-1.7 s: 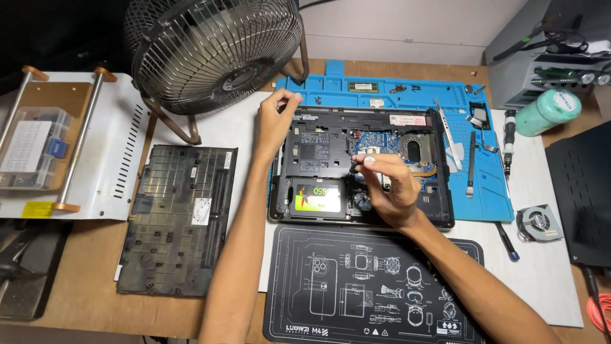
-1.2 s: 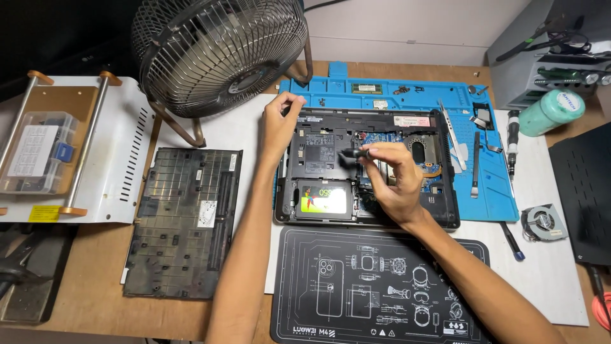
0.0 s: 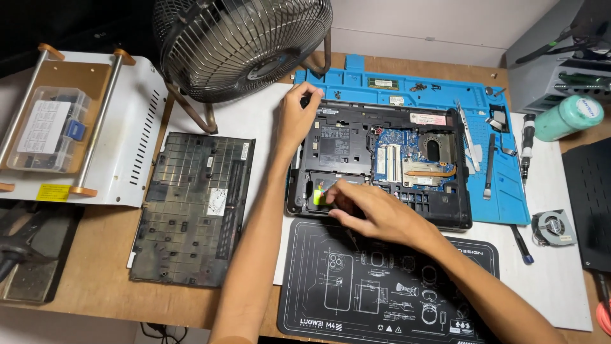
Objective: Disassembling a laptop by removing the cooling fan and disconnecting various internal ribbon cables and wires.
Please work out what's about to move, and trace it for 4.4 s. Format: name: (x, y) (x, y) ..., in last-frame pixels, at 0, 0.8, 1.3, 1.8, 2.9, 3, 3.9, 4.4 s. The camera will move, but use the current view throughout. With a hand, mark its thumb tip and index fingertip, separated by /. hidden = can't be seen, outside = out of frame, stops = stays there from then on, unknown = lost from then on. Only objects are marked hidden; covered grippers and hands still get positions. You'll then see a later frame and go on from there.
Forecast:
black precision screwdriver with silver cap: (338, 214) (326, 158) (334, 154) (320, 175) (310, 172) stops
right hand: (331, 216)/(331, 206) (334, 146)/(348, 121) (330, 154)/(350, 123) (319, 177)/(329, 155) (311, 175)/(319, 158) (306, 175)/(309, 159) (307, 176)/(307, 159) (305, 179)/(306, 164)

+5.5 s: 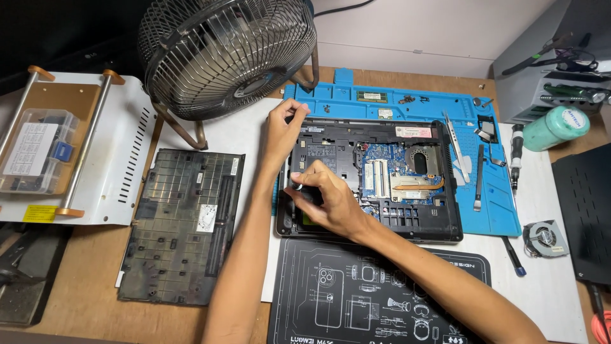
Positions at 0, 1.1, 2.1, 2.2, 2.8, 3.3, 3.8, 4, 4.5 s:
right hand: (293, 192)/(296, 179) (292, 192)/(294, 181) (289, 201)/(283, 188) (289, 199)/(283, 184) (290, 197)/(287, 179) (293, 196)/(286, 177) stops

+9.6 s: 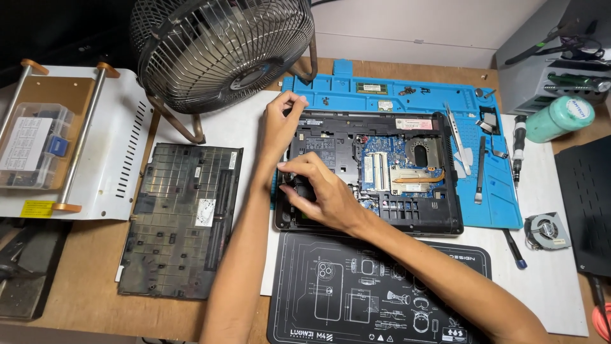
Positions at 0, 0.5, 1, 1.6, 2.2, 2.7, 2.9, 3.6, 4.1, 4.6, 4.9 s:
black precision screwdriver with silver cap: (287, 177) (288, 173) (295, 163) (305, 152) (369, 76) (342, 69) (344, 69) (349, 68) (339, 70) stops
right hand: (287, 188)/(283, 166) (289, 185)/(283, 161) (296, 175)/(294, 144) (299, 165)/(299, 149) (365, 79)/(369, 72) (338, 70)/(340, 68) (340, 71)/(341, 69) (347, 67)/(347, 63) (334, 72)/(332, 65) stops

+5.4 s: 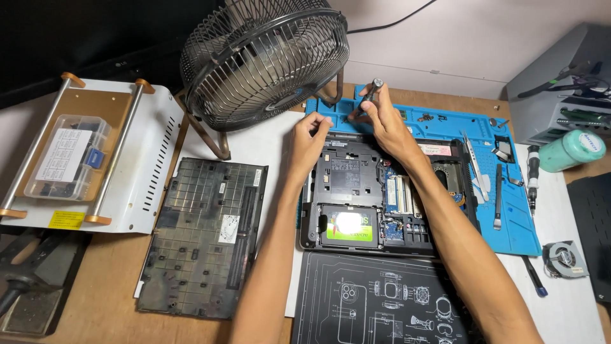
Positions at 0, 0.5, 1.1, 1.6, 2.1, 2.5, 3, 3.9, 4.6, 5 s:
black precision screwdriver with silver cap: (368, 98) (367, 98) (366, 98) (372, 95) (363, 98) (371, 96) (375, 92) (379, 94) (341, 224) (389, 190)
right hand: (362, 102)/(359, 95) (362, 101)/(359, 94) (364, 105)/(363, 97) (364, 102)/(362, 95) (355, 107)/(354, 97) (366, 101)/(364, 94) (371, 96)/(370, 88) (379, 95)/(375, 90) (336, 235)/(354, 208) (376, 199)/(410, 171)

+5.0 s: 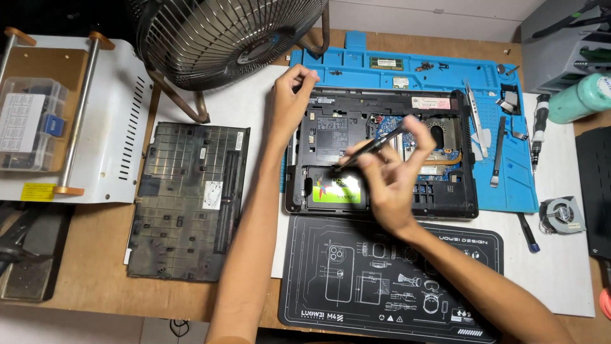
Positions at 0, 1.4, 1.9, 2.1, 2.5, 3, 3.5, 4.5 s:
black precision screwdriver with silver cap: (370, 147) (390, 160) (381, 168) (376, 170) (382, 161) (381, 161) (381, 159) (378, 164)
right hand: (357, 158)/(394, 124) (381, 171)/(406, 139) (373, 179)/(394, 158) (371, 179)/(385, 161) (374, 174)/(388, 152) (377, 172)/(385, 143) (376, 173)/(384, 145) (376, 174)/(383, 150)

